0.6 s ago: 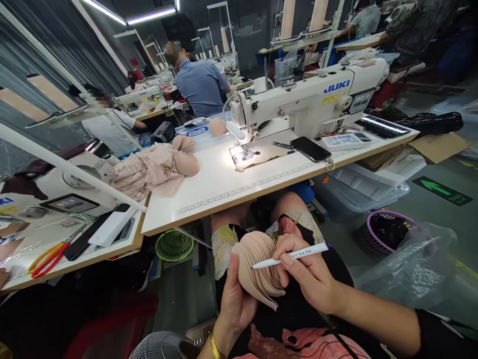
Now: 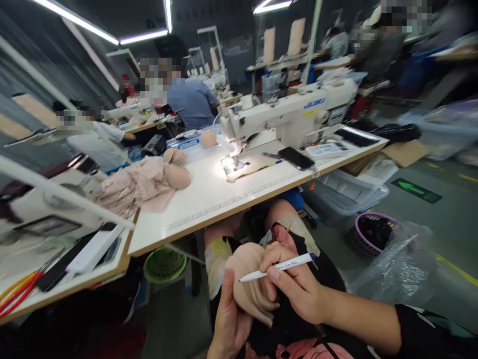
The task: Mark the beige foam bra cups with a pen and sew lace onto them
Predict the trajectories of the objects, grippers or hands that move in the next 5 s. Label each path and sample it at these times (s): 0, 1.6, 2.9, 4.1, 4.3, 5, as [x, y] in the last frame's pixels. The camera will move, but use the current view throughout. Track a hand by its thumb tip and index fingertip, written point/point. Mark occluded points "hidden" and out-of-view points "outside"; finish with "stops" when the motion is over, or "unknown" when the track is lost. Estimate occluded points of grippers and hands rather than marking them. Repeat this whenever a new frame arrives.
stack of beige foam bra cups: [252, 280] [260, 250] [246, 267] stops
white marking pen: [276, 267] [291, 232] [297, 233] [302, 240] [298, 236] [296, 237]
right hand: [269, 267]/[261, 273] [265, 269]/[275, 221] [293, 223]/[286, 235] [297, 234]/[286, 246] [292, 229]/[283, 241] [291, 231]/[282, 243]

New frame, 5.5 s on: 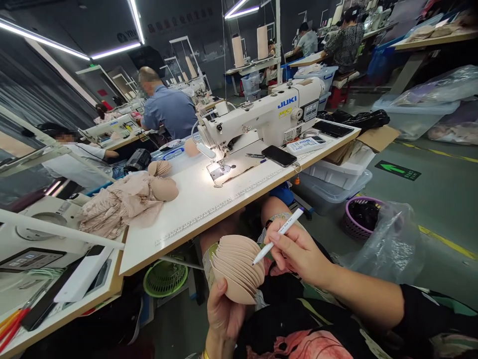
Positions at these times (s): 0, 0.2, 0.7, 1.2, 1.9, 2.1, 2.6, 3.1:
stack of beige foam bra cups: [238, 267] [239, 267] [240, 267] [240, 265] [240, 262] [240, 263] [220, 239] [187, 172]
white marking pen: [278, 235] [273, 242] [273, 241] [269, 246] [270, 250] [271, 250] [274, 224] [282, 191]
left hand: [223, 278]/[225, 250] [226, 277]/[228, 249] [226, 275]/[229, 259] [227, 274]/[229, 251] [226, 271]/[231, 250] [227, 271]/[230, 250] [209, 240]/[207, 226] unknown
right hand: [268, 232]/[267, 245] [266, 238]/[266, 251] [265, 240]/[264, 253] [262, 243]/[262, 257] [263, 247]/[261, 260] [264, 247]/[263, 260] [267, 220]/[263, 231] [281, 181]/[274, 195]

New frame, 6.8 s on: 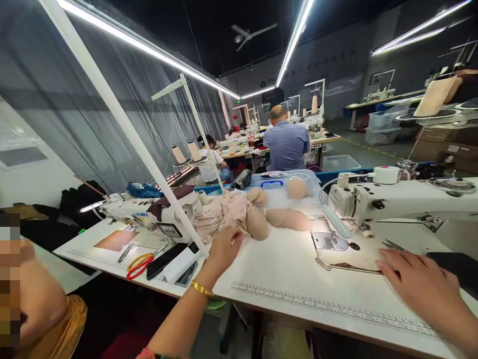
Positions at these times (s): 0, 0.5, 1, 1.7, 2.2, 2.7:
bundle of beige lace pieces: [223, 213] [230, 215] [228, 204] [283, 255] [299, 273] [308, 274]
left hand: [240, 236]/[243, 235] [227, 209]/[221, 205] [219, 185]/[214, 180] [272, 207]/[284, 211] unknown

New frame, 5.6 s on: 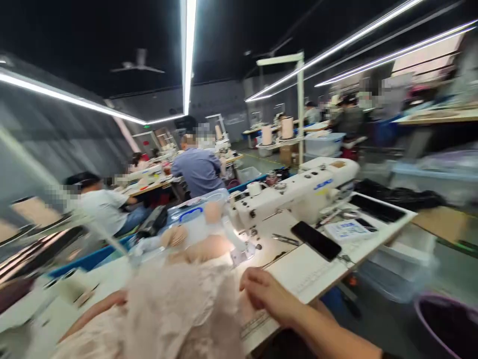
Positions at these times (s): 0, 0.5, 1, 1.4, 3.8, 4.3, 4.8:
bundle of beige lace pieces: hidden [89, 267] [123, 295] [130, 294] [142, 279] stops
right hand: [244, 276]/[247, 282] [145, 242]/[149, 241] [104, 232]/[114, 235] [110, 224]/[119, 226] [308, 228]/[311, 235] [323, 194]/[326, 197] [292, 240]/[289, 240]

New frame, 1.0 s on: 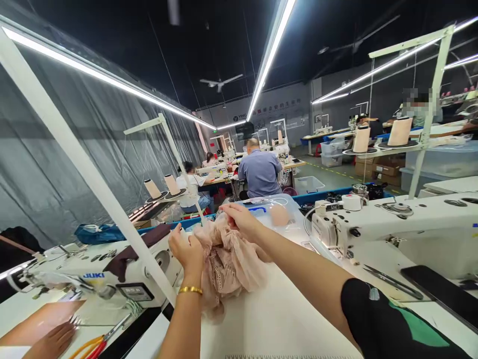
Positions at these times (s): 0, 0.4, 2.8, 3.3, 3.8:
bundle of beige lace pieces: [223, 259] [225, 261] [232, 253] stops
left hand: [198, 234]/[192, 216] [229, 236]/[217, 210] unknown
right hand: [220, 207]/[221, 210] [230, 201]/[229, 204] outside/[477, 285] outside [405, 278]/[400, 276]

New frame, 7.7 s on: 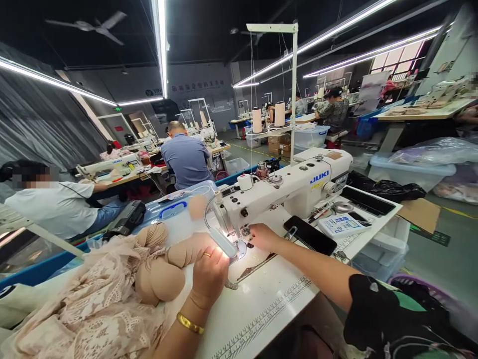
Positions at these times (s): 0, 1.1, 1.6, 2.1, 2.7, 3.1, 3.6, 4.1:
metal thread snips: [290, 233] [249, 265] hidden hidden hidden hidden hidden hidden
left hand: [227, 253]/[228, 261] [245, 264]/[248, 269] [231, 255]/[226, 260] [232, 253]/[234, 260] stops
right hand: [250, 238]/[253, 244] [256, 267]/[260, 266] [252, 242]/[254, 241] [231, 248]/[239, 255] [231, 247]/[239, 256] [232, 248]/[240, 255] stops

